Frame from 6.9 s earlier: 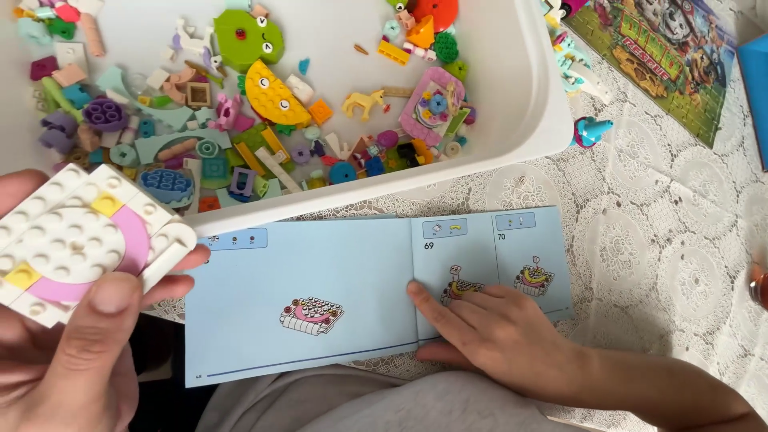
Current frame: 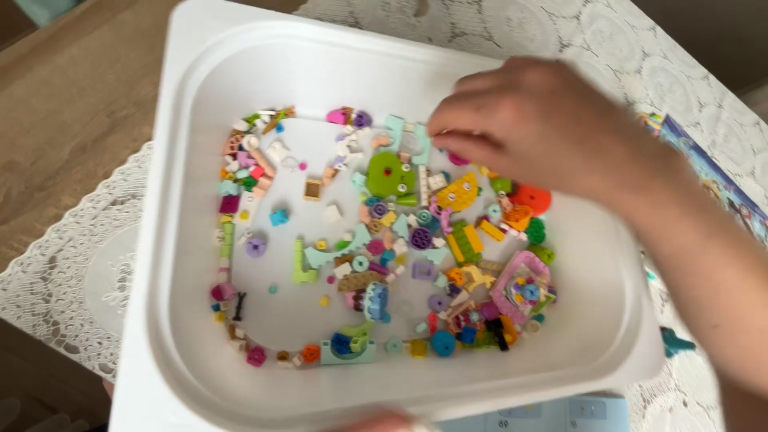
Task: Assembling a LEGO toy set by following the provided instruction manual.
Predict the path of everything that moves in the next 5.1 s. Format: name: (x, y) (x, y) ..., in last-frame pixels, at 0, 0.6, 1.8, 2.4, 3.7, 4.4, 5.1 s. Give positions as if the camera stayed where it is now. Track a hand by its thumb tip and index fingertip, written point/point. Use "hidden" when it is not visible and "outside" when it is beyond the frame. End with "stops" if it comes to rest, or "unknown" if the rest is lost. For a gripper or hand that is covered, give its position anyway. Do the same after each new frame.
white LEGO assembly with pink arc: hidden (615, 189) (664, 188) (653, 189) (661, 188) (636, 182) (634, 181)
white plastic bin of bricks: (378, 228) (381, 194) stops
left hand: outside/(223, 343) (473, 228)/(500, 181) (471, 210)/(506, 177) (413, 317)/(449, 269) (423, 246)/(440, 214) (456, 213)/(479, 208) (490, 219)/(490, 215)
right hand: (440, 150)/(425, 137) (651, 213)/(647, 182) (705, 207)/(697, 187) (688, 203)/(683, 185) (697, 202)/(686, 178) (679, 200)/(671, 173) (676, 197)/(670, 171)

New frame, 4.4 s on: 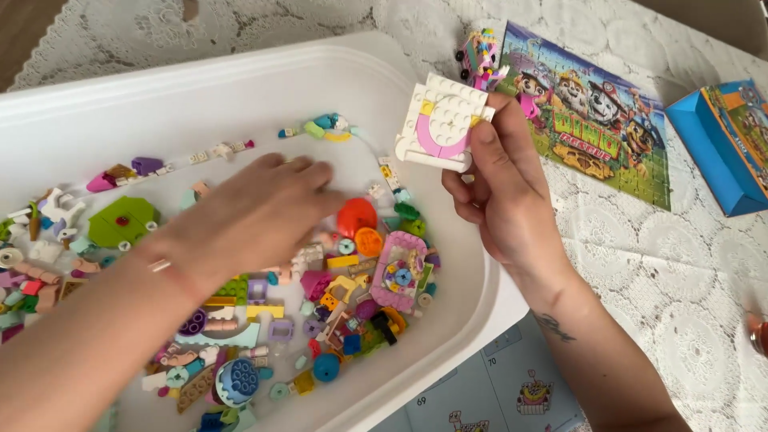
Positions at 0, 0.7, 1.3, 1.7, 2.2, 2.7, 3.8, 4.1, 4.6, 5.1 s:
white LEGO assembly with pink arc: (442, 122) (439, 123) (459, 164) (459, 160) (448, 156) (452, 162) (483, 179) (474, 226) (451, 245) (516, 222)
pink LEGO platform with decorations: (400, 271) (400, 271) (400, 271) (400, 271) (400, 271) (373, 270) (392, 221) (371, 199) (366, 155) (445, 121)
left hand: (302, 226)/(327, 208) (335, 218)/(341, 211) (361, 191)/(364, 189) (379, 222)/(391, 214) (348, 289)/(399, 253) (362, 270)/(371, 256) (371, 228)/(375, 207) (358, 222)/(369, 185) (369, 184)/(366, 145) (395, 214)/(383, 120)
right hand: (482, 126)/(472, 97) (477, 124)/(470, 96) (490, 139)/(463, 123) (492, 134)/(462, 122) (482, 132)/(450, 132) (480, 135)/(451, 138) (496, 100)/(469, 158) (470, 169)/(457, 197) (420, 172)/(404, 193) (488, 160)/(498, 165)

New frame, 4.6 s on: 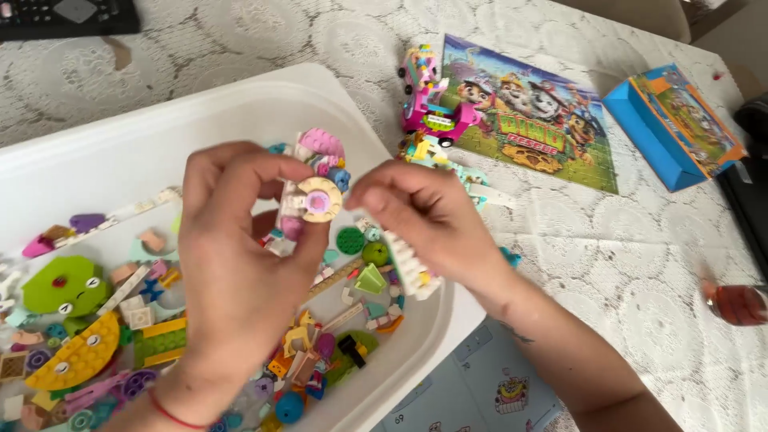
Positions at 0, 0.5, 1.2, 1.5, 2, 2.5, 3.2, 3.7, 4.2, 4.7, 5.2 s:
white LEGO assembly with pink arc: (410, 264) (470, 232) (563, 180) (424, 228) (337, 231) (345, 230) (358, 219) (361, 220) (358, 218) (356, 219) (351, 229)
pink LEGO platform with decorations: (312, 186) (388, 141) (475, 172) stops
magenta dome brick: hidden hidden hidden hidden hidden hidden hidden (228, 302) (182, 277) (180, 299) (180, 299)
left hand: (319, 215)/(307, 178) (345, 245)/(315, 155) (274, 328)/(299, 297) (233, 305)/(258, 263) (228, 337)/(277, 281) (277, 366)/(283, 371) (170, 376)/(197, 341) (224, 308)/(250, 311) (193, 288)/(193, 274) (211, 404)/(224, 400) (224, 319)/(229, 295)
right hand: (368, 196)/(358, 218) (435, 175)/(444, 179) (552, 114)/(548, 135) (388, 192)/(412, 207) (344, 207)/(341, 204) (351, 204)/(345, 198) (368, 191)/(357, 180) (373, 193)/(363, 182) (367, 193)/(361, 186) (363, 191)/(358, 187) (362, 201)/(352, 190)

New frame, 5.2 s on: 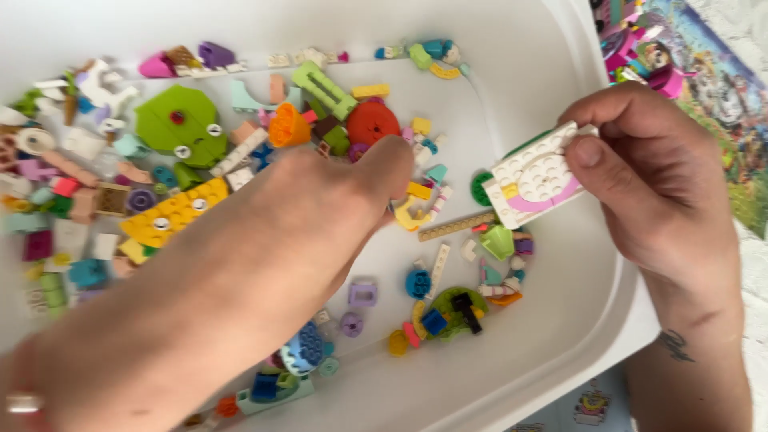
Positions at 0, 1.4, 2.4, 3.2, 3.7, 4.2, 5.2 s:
white LEGO assembly with pink arc: (538, 175) (595, 250) (559, 255) (628, 232) (677, 271) (728, 278) (487, 122)
blue LEGO cupcake with pink top: (302, 348) (368, 246) (529, 202) (619, 126) (675, 226) (669, 252) hidden
small mint round LEGO piece: (331, 354) (331, 354) hidden (258, 280) (245, 249) (229, 210) hidden
left hand: (353, 220)/(366, 193) (365, 220)/(372, 236) (319, 415)/(310, 387) (229, 289)/(241, 280) unknown
right hand: (581, 146)/(570, 126) (586, 169)/(579, 209) (519, 226)/(538, 166) (614, 171)/(634, 130) (668, 221)/(674, 207) (764, 214)/(732, 212) (522, 102)/(508, 77)

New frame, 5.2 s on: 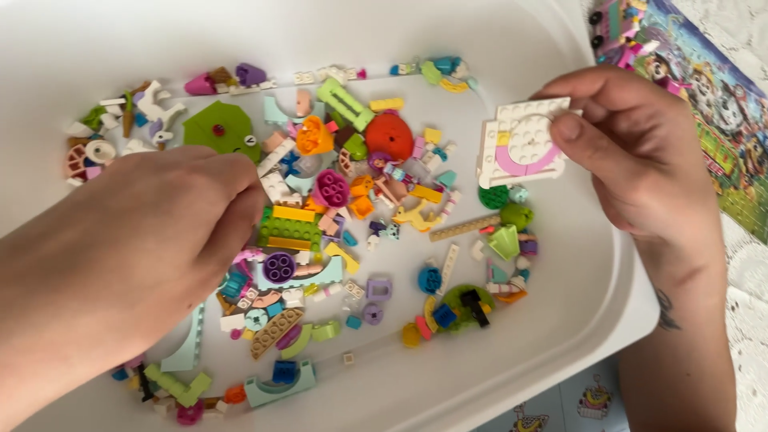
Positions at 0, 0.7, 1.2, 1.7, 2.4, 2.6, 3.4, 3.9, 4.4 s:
white LEGO assembly with pink arc: (526, 142) (515, 150) (518, 154) (519, 160) (520, 159) (521, 157) (518, 163) (519, 167) (518, 171)
small orange round brick: (234, 394) (234, 394) (234, 394) (234, 394) (234, 394) (234, 394) (279, 350) (313, 317) hidden
left hand: (250, 201)/(229, 223) (271, 295)/(280, 258) (224, 179)/(203, 215) (162, 254)/(199, 225) unknown
right hand: (560, 123)/(547, 101) (545, 136)/(527, 111) (545, 135)/(527, 111) (548, 139)/(532, 118) (548, 137)/(535, 116) (549, 136)/(536, 115) (549, 143)/(533, 121) (546, 154)/(532, 131) (547, 158)/(531, 135)

